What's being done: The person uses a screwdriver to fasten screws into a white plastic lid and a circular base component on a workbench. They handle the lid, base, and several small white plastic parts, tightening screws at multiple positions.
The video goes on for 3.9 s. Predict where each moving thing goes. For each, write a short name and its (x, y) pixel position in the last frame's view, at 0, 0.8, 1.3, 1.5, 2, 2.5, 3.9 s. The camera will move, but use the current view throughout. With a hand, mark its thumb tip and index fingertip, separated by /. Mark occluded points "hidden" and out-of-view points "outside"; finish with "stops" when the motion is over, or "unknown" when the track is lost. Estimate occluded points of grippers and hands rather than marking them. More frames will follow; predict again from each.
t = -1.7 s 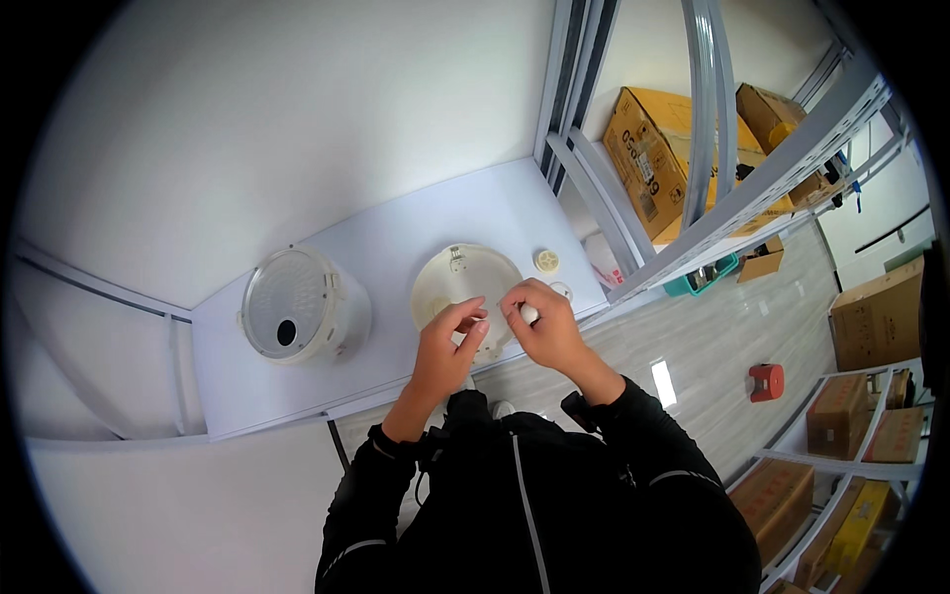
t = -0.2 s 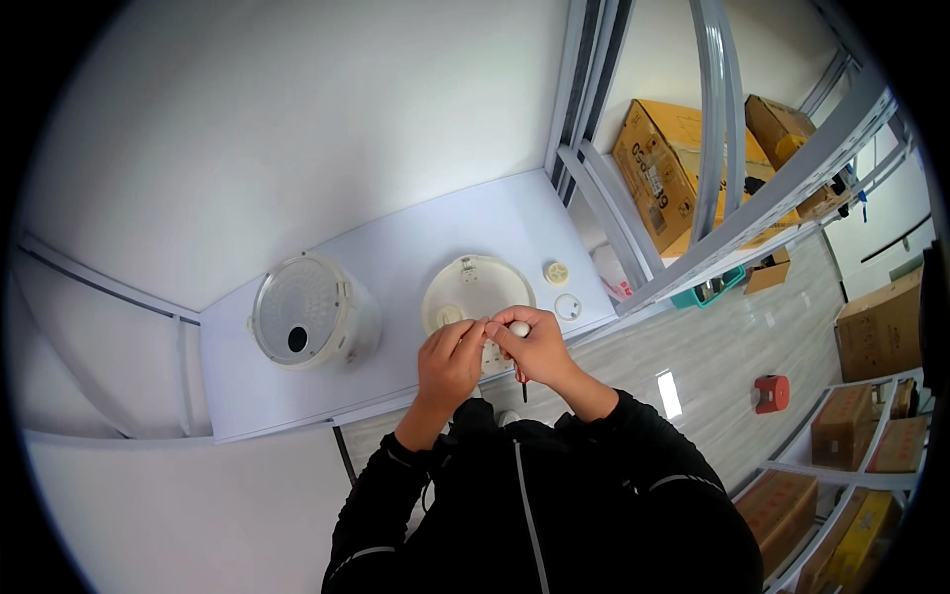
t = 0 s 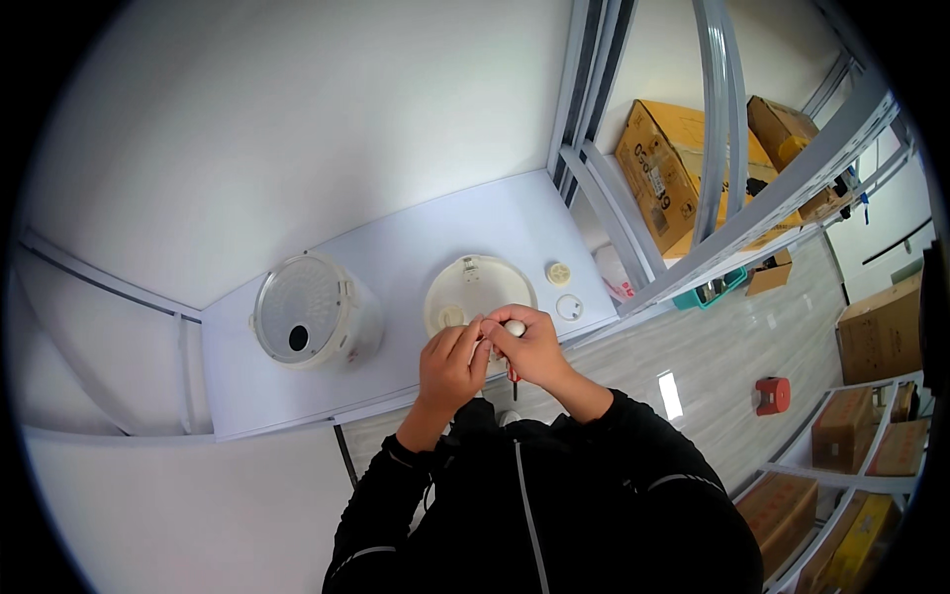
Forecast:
red and white screwdriver: (514, 343) (531, 336) (524, 340) (537, 325) (558, 327) (546, 337) (534, 324)
left hand: (484, 337)/(484, 320) (470, 326)/(476, 320) (485, 333)/(484, 323) (472, 336)/(471, 329) (468, 350)/(468, 342) (462, 358)/(462, 349) (485, 349)/(482, 335)
right hand: (483, 326)/(482, 327) (501, 322)/(499, 317) (493, 337)/(493, 327) (515, 330)/(521, 296) (598, 311)/(612, 292) (579, 321)/(596, 301) (536, 335)/(542, 294)

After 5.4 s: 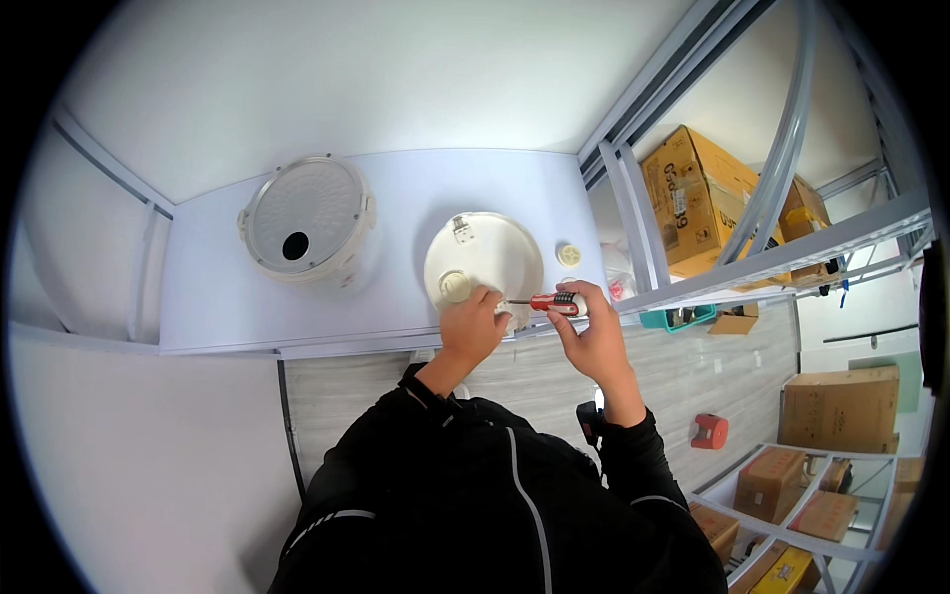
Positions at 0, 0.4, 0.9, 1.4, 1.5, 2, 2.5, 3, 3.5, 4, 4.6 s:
red and white screwdriver: (551, 303) (553, 301) (587, 284) (596, 286) (598, 284) (563, 292) (560, 289) (561, 283) (555, 281) (555, 264) (555, 260)
left hand: (505, 317)/(498, 298) (503, 319)/(497, 300) (454, 301)/(464, 279) (495, 309)/(498, 277) (484, 311)/(492, 280) (500, 312)/(495, 278) (502, 308)/(502, 278) (508, 306)/(507, 275) (511, 306)/(511, 275) (520, 305)/(517, 277) (520, 306)/(515, 280)
right hand: (551, 314)/(566, 287) (555, 312)/(571, 285) (590, 298)/(615, 272) (598, 299)/(623, 273) (600, 298)/(624, 272) (566, 302)/(582, 277) (561, 297)/(579, 271) (562, 292)/(579, 267) (553, 293)/(569, 265) (530, 272)/(565, 239) (545, 258)/(568, 238)

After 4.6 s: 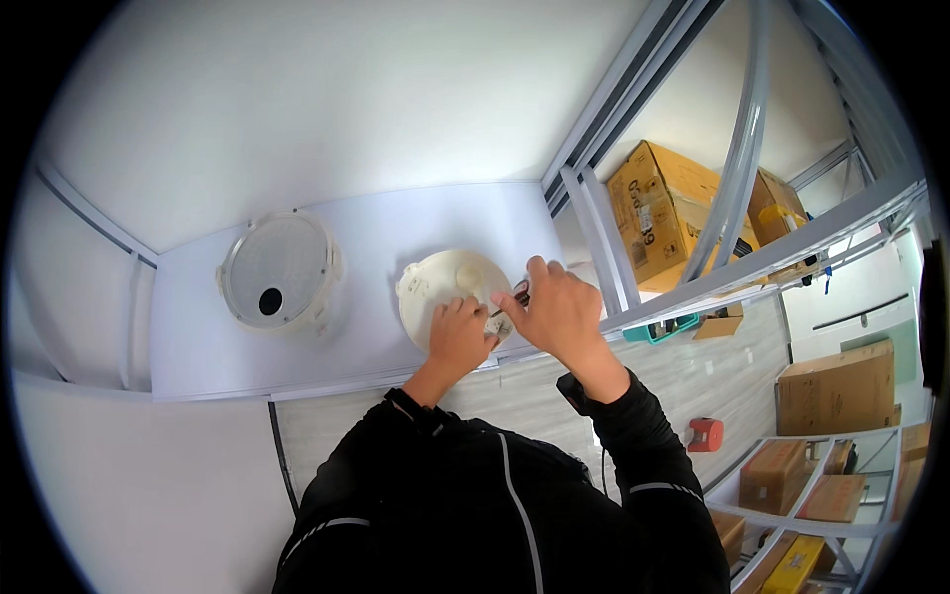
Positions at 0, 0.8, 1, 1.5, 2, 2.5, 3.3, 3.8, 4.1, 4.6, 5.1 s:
red and white screwdriver: (520, 296) (513, 305) (507, 304) (499, 310) (495, 319) (511, 311) (541, 308) (541, 315) (539, 316) (540, 322) (525, 334)
left hand: (493, 340)/(487, 314) (488, 347)/(486, 323) (487, 349)/(485, 324) (479, 354)/(481, 327) (477, 356)/(479, 328) (478, 353)/(479, 326) (475, 297)/(476, 285) (476, 293)/(474, 281) (475, 297)/(471, 286) (468, 311)/(468, 300) (481, 350)/(489, 312)
right hand: (509, 294)/(531, 272) (514, 307)/(536, 287) (493, 297)/(521, 275) (508, 304)/(521, 284) (495, 314)/(520, 304) (508, 311)/(524, 298) (553, 320)/(571, 312) (557, 326)/(574, 317) (554, 330)/(571, 318) (560, 345)/(571, 319) (538, 349)/(545, 325)

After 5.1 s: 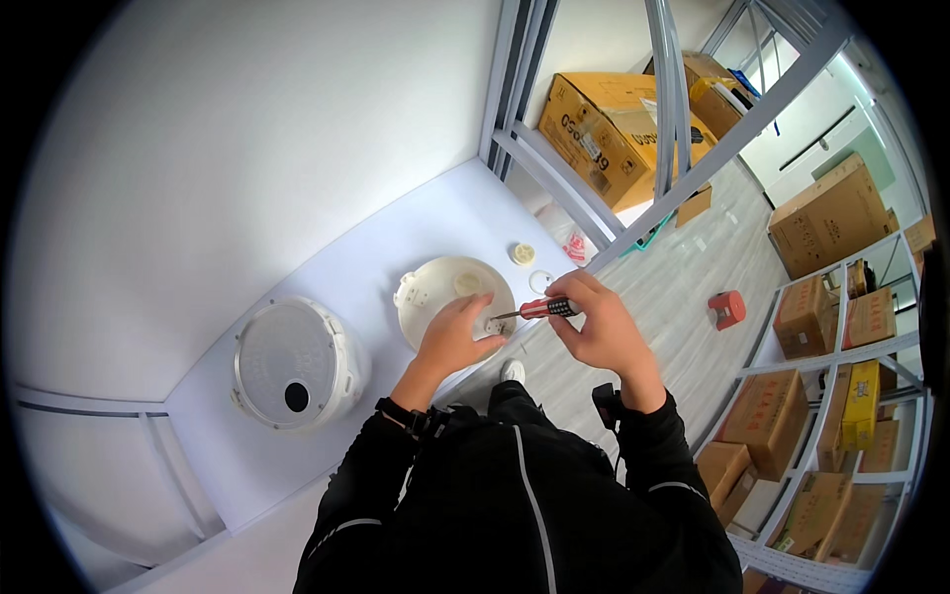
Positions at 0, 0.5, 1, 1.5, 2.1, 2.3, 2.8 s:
red and white screwdriver: (539, 309) (523, 316) (517, 311) (515, 302) (510, 303) (513, 299) (504, 306)
right hand: (556, 317)/(553, 293) (538, 322)/(533, 303) (511, 318)/(523, 290) (511, 301)/(529, 277) (502, 300)/(519, 268) (511, 299)/(524, 270) (495, 307)/(509, 273)

